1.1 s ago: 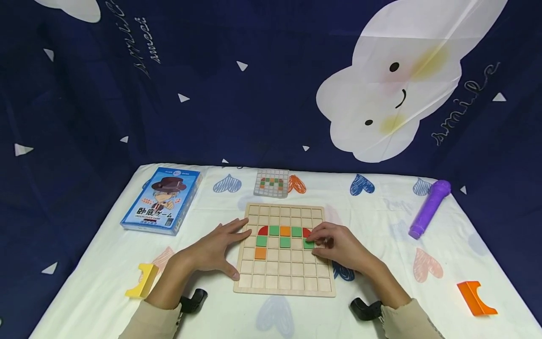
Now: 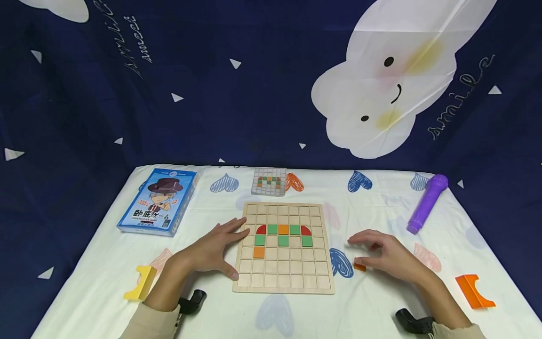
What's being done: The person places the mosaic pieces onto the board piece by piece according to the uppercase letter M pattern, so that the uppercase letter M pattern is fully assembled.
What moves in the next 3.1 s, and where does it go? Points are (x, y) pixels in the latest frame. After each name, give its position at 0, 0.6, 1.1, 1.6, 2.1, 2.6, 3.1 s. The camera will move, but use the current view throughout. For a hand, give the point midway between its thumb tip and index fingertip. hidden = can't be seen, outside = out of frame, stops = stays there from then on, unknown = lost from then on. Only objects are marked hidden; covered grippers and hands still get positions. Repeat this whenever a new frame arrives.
orange square mosaic tile: (360, 266) (360, 264) (360, 263) (356, 254) (340, 247) (320, 249) (310, 253)
right hand: (347, 253) (351, 262) (351, 266) (349, 256) (334, 250) (313, 253) (305, 257)

